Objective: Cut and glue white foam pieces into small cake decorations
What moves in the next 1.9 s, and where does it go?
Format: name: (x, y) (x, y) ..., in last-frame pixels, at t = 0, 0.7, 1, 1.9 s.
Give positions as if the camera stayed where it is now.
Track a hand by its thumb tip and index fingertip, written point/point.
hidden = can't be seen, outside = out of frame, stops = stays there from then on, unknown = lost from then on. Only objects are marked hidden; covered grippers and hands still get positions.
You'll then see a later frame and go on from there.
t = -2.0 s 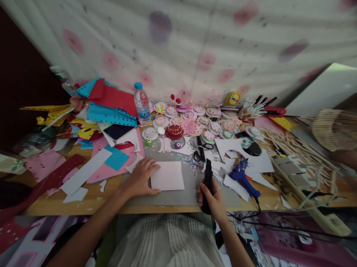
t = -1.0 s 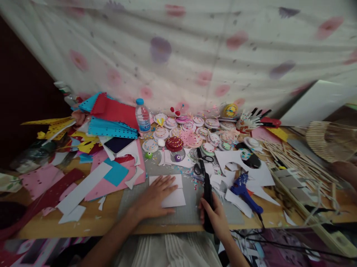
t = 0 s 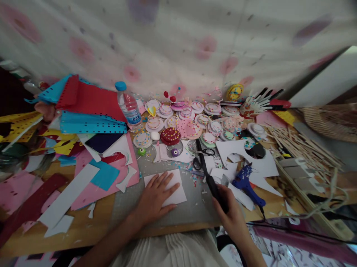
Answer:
black utility knife: (214, 188) (225, 191) (227, 189) (218, 172)
left hand: (176, 206)/(180, 184) (176, 195)/(177, 175) (184, 198)/(182, 176) (82, 205)/(82, 200)
right hand: (213, 197)/(215, 186) (224, 197)/(220, 179) (228, 193)/(214, 165) (225, 179)/(229, 165)

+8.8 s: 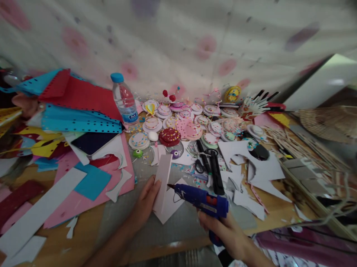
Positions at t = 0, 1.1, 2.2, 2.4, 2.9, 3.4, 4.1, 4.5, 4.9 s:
blue hot glue gun: hidden (210, 188) (214, 177) (214, 177) (211, 188) (208, 198) (228, 195) (247, 187) (261, 182)
white foam rectangle: (163, 182) (165, 185) (166, 187) (166, 187) (165, 186) (164, 186) (164, 184) (163, 183) (144, 184)
left hand: (160, 180)/(164, 179) (162, 184)/(167, 179) (163, 185)/(168, 179) (163, 185)/(168, 180) (162, 185)/(167, 178) (162, 184)/(166, 177) (160, 183)/(164, 178) (160, 184)/(163, 178) (145, 188)/(144, 184)

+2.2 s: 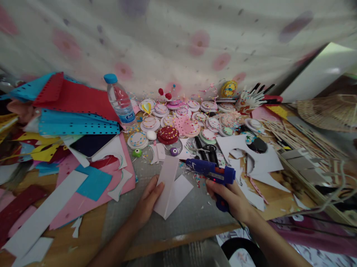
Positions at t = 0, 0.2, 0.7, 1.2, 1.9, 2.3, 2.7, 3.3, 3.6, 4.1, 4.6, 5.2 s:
blue hot glue gun: (213, 172) (213, 172) (210, 183) (208, 192) (227, 189) (247, 180) (260, 175) stops
white foam rectangle: (167, 184) (167, 184) (166, 183) (165, 183) (164, 181) (163, 180) (145, 182) (122, 175) (143, 167) (149, 170) stops
white foam rectangle: (178, 193) (178, 193) (178, 193) (178, 193) (178, 193) (178, 193) (178, 193) (164, 189) (179, 150) (173, 168) (171, 171) (171, 171)
left hand: (163, 182)/(168, 177) (163, 183)/(168, 177) (163, 182)/(167, 175) (162, 181)/(166, 175) (160, 180)/(165, 176) (160, 182)/(163, 176) (145, 186)/(145, 183) (123, 181)/(122, 165) (144, 160)/(142, 148) (152, 161)/(149, 151) (153, 164)/(149, 151) (154, 164)/(150, 153)
right hand: (206, 179)/(212, 193) (206, 180)/(212, 193) (203, 192)/(210, 202) (203, 203)/(205, 210) (221, 196)/(214, 206) unknown

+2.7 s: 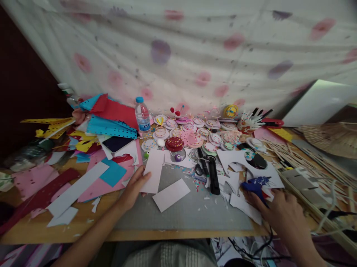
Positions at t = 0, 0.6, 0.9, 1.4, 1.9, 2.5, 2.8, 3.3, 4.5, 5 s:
white foam rectangle: (153, 171) (138, 163) (152, 162) (157, 167) (158, 169) (158, 168) (159, 168) (159, 169) (158, 184) (160, 185)
white foam rectangle: (171, 195) (167, 186) (182, 153) (176, 167) (174, 169) (174, 169) (173, 170) (173, 170) (174, 185) (176, 186)
left hand: (153, 173)/(152, 173) (139, 166)/(139, 156) (155, 155)/(153, 148) (160, 159)/(158, 152) (161, 161)/(159, 153) (161, 161)/(159, 154) (162, 162)/(161, 158) (162, 163)/(161, 157) (163, 165)/(160, 174) (164, 166)/(161, 176)
right hand: (252, 192)/(262, 190) (174, 188)/(172, 187) (182, 152)/(179, 147) (175, 162)/(174, 155) (173, 164)/(173, 156) (172, 164)/(172, 157) (172, 164)/(172, 158) (172, 165)/(172, 157) (172, 163)/(174, 170) (173, 163)/(174, 169)

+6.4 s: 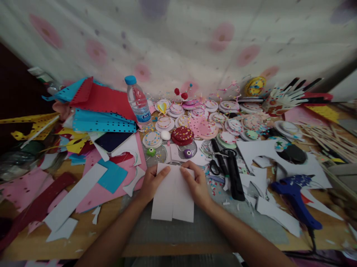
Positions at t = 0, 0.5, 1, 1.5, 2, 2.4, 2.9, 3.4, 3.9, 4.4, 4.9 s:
white foam rectangle: (163, 191) (163, 191) (167, 189) (179, 227) (170, 262) outside outside (168, 256) (160, 257) (205, 243) (208, 246)
white foam rectangle: (184, 194) (183, 194) (189, 188) (210, 245) (214, 252) (217, 261) (219, 263) (208, 245) (202, 257) (209, 197) (207, 198)
left hand: (170, 168)/(167, 177) (170, 168)/(167, 176) (168, 158)/(171, 166) (152, 224)/(171, 225) (171, 260)/(174, 233) outside outside (166, 236)/(172, 229) (177, 247)/(174, 229) (141, 219)/(156, 204) (151, 243)/(166, 219)
right hand: (182, 167)/(184, 175) (182, 168)/(183, 175) (186, 162)/(184, 165) (230, 233)/(215, 240) (220, 258)/(212, 247) outside/(201, 214) outside/(208, 214) (203, 250)/(194, 205) outside/(190, 237) (220, 238)/(217, 208) (221, 236)/(217, 206)

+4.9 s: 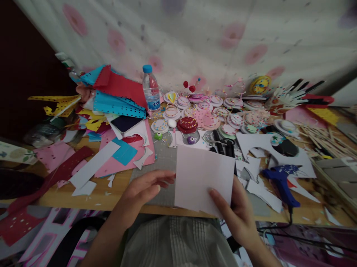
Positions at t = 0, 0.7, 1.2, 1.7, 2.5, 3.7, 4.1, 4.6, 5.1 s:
white foam rectangle: (202, 195) (176, 182) (172, 192) (176, 188) (176, 187) (176, 186) (172, 192) (172, 197) (174, 198)
white foam rectangle: (205, 165) (196, 186) (203, 196) (208, 198) (206, 195) (203, 197) (198, 194) (200, 199) (202, 198)
left hand: (162, 183)/(172, 174) (156, 176)/(164, 172) (176, 183)/(176, 168) (194, 196)/(176, 168) (184, 187)/(177, 169) (184, 182)/(179, 170) (174, 172)/(177, 170) (179, 173)/(176, 164) (177, 177)/(173, 165)
right hand: (213, 189)/(212, 171) (202, 185)/(199, 182) (221, 189)/(215, 170) (201, 202)/(207, 177) (203, 197)/(206, 172) (209, 172)/(201, 169) (203, 181)/(197, 184) (202, 185)/(194, 170) (202, 182)/(195, 170)

